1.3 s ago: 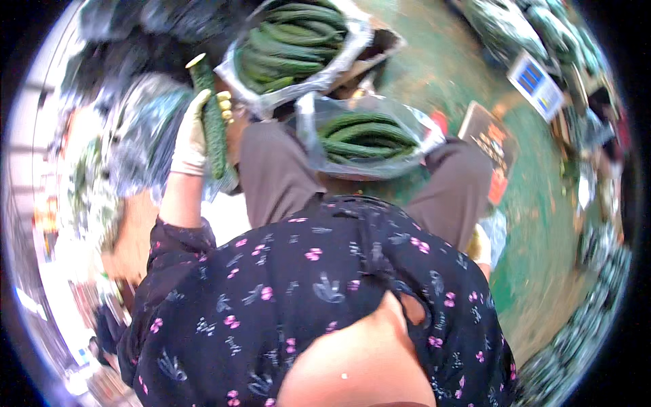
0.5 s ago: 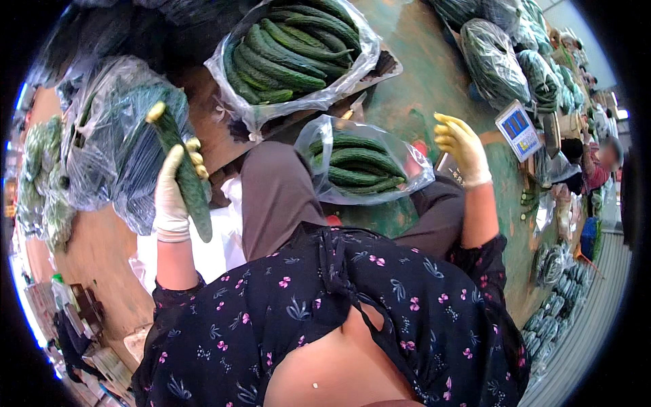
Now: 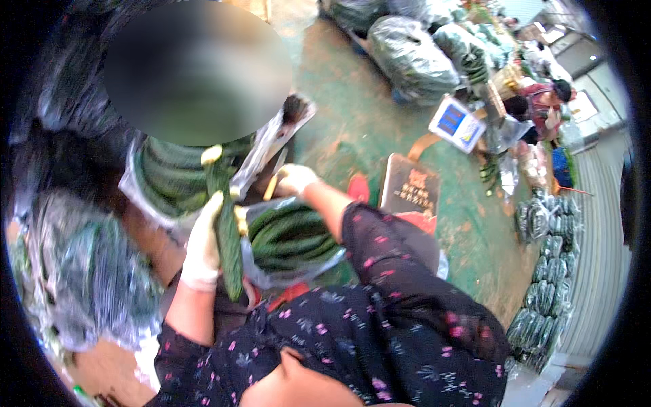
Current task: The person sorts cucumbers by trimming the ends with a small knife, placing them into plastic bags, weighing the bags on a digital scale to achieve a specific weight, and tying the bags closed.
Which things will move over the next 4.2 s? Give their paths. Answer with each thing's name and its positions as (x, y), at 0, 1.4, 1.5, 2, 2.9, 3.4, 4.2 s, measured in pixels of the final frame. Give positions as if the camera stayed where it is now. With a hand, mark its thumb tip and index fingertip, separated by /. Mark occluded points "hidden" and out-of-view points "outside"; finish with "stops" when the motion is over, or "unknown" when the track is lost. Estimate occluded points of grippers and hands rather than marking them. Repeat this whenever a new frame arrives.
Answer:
cucumber with a cut end: (226, 226) (303, 223) (310, 225) (320, 237) (315, 241) (291, 277) (281, 292)
small knife with a wooden handle: (275, 178) (391, 194) (405, 193) (366, 204) hidden hidden hidden
small cucumber end piece: hidden hidden hidden (354, 169) (354, 191) (344, 190) hidden
left hand: (215, 189)/(234, 188) (309, 193)/(319, 196) (321, 197)/(325, 195) (338, 204)/(341, 200) (349, 228)/(350, 212) (329, 246)/(332, 228) (273, 232)/(276, 220)
right hand: (279, 182)/(280, 174) (385, 206)/(385, 196) (395, 217)/(395, 205) (380, 223)/(384, 202) (359, 194)/(351, 167) (350, 171)/(335, 166) unknown

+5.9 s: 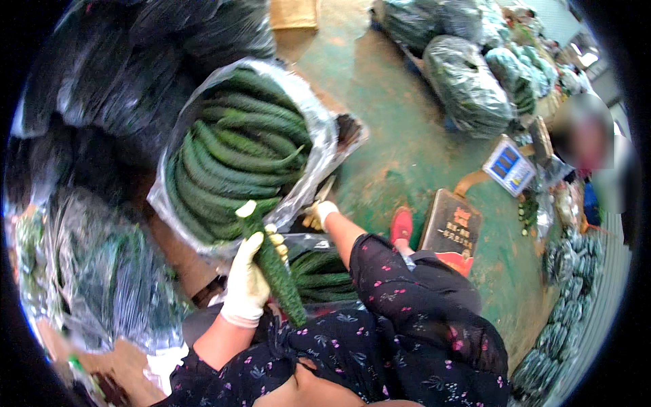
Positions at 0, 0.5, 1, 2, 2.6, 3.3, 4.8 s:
cucumber with a cut end: (273, 265) (295, 271) (423, 279) (338, 279) (338, 279) (338, 279) hidden
small clear plastic bag of cucumbers: (320, 273) (320, 273) (334, 271) (341, 263) (348, 262) (333, 265) hidden
left hand: (257, 235)/(272, 230) (279, 238)/(288, 231) (306, 293)/(273, 272) (266, 283)/(283, 294) (300, 275)/(309, 273) (307, 268)/(315, 275) (286, 267)/(297, 270)
right hand: (302, 212)/(305, 222) (320, 260)/(313, 242) (406, 303)/(385, 276) (408, 224)/(405, 222) (378, 263)/(381, 252) (359, 271)/(359, 260) outside

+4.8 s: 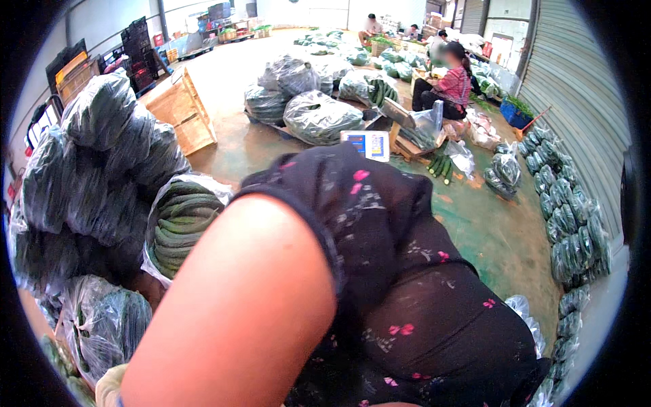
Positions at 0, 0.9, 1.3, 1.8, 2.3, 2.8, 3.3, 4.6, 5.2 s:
small clear plastic bag of cucumbers: hidden (271, 276) (258, 280) (256, 278) (260, 277) (272, 281) (265, 275) (252, 291) (248, 276)
long thick curved cucumber: hidden (174, 248) (168, 241) (161, 239) (214, 219) (253, 261) hidden hidden hidden
long dark green cucumber: hidden (184, 253) (184, 253) (184, 253) (184, 253) (184, 253) (184, 253) (175, 259) (235, 233)
left hand: (236, 281)/(246, 284) (243, 268)/(251, 266) (233, 269)/(242, 266) (234, 270)/(242, 267) (217, 275)/(227, 272) (216, 281)/(228, 278) (229, 274)/(235, 270) (243, 276)/(252, 278) (208, 271)/(220, 265)
right hand: (193, 393)/(179, 375) (237, 236)/(237, 239) (205, 255)/(195, 236) (194, 253)/(190, 235) (267, 207)/(261, 207) (278, 252)/(275, 246) (266, 246)/(261, 242) (190, 266)/(185, 253) (253, 273)/(243, 263)

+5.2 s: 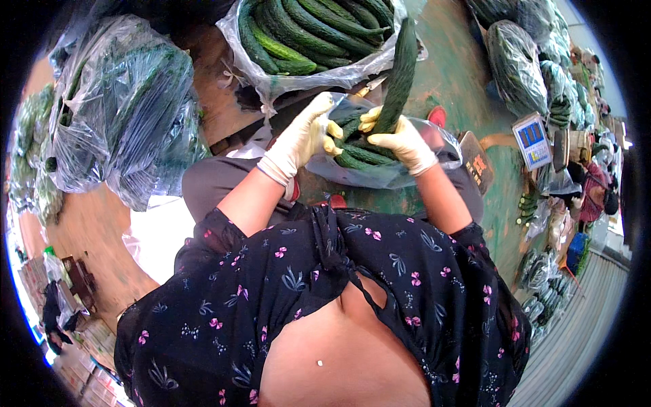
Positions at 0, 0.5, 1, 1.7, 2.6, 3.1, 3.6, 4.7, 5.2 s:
small clear plastic bag of cucumbers: (371, 148) (376, 150) (378, 156) (374, 154) (377, 155) (377, 152) (366, 155) (384, 161) (376, 154)
long dark green cucumber: (399, 83) (377, 130) (377, 130) (377, 130) hidden hidden hidden hidden hidden
left hand: (331, 99)/(343, 97) (337, 107)/(349, 109) (321, 130)/(336, 130) (339, 112)/(348, 108) (347, 110)/(352, 111) (347, 104)/(350, 108) (325, 105)/(330, 106) (343, 114)/(341, 125) (324, 121)/(327, 126)
right hand: (374, 142)/(369, 116) (417, 160)/(417, 150) (445, 144)/(446, 138) (408, 148)/(409, 151) (405, 143)/(406, 143) (396, 136)/(393, 139) (389, 128)/(386, 133) (398, 264)/(392, 267) (491, 186)/(505, 171)

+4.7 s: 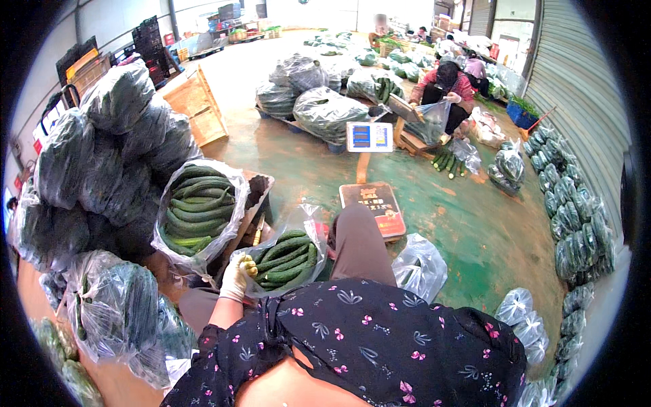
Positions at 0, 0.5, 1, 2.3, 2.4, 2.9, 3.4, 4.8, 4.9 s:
small clear plastic bag of cucumbers: (287, 256) (280, 260) (281, 264) (283, 268) (284, 262) (275, 264) (332, 202) (375, 196) (375, 196)
left hand: (240, 252)/(245, 259) (235, 264)/(241, 266) (235, 267)/(245, 273) (239, 261)/(250, 262) (234, 261)/(245, 262) (227, 255)/(237, 262) (281, 158)/(296, 165) (317, 174)/(318, 178) (313, 180)/(315, 184)
right hand: (391, 305)/(392, 312) (346, 194)/(351, 177) (314, 224)/(316, 209) (295, 235)/(294, 200) (312, 229)/(314, 204) (292, 230)/(287, 232) (383, 139)/(372, 141) (444, 184)/(452, 170) (427, 177)/(428, 165)

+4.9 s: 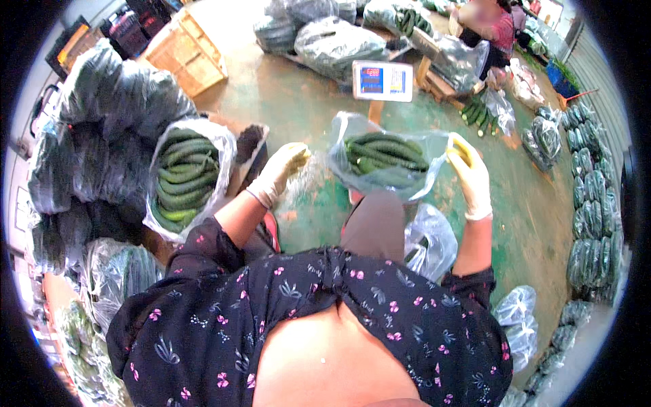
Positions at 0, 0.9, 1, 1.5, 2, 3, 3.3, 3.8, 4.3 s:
small clear plastic bag of cucumbers: (387, 159) (387, 159) (387, 159) (387, 159) (387, 159) (387, 159) (387, 159) (387, 159) (404, 163)
long thick curved cucumber: hidden hidden hidden (383, 158) (378, 129) (301, 86) (231, 151) (175, 178) (186, 157)
left hand: (301, 146)/(306, 148) (316, 160)/(318, 158) (316, 159)/(315, 155) (319, 162)/(316, 156) (327, 169)/(318, 155) (292, 137)/(303, 131) (250, 129)/(256, 130) (188, 174)/(175, 174) (374, 162)/(372, 138)
right hand: (451, 156)/(455, 138) (411, 162)/(418, 159) (410, 164)/(418, 159) (410, 165)/(425, 162) (408, 155)/(421, 142) (335, 151)/(346, 131) (360, 149)/(360, 132) (411, 145)/(408, 139) (372, 206)/(373, 201)

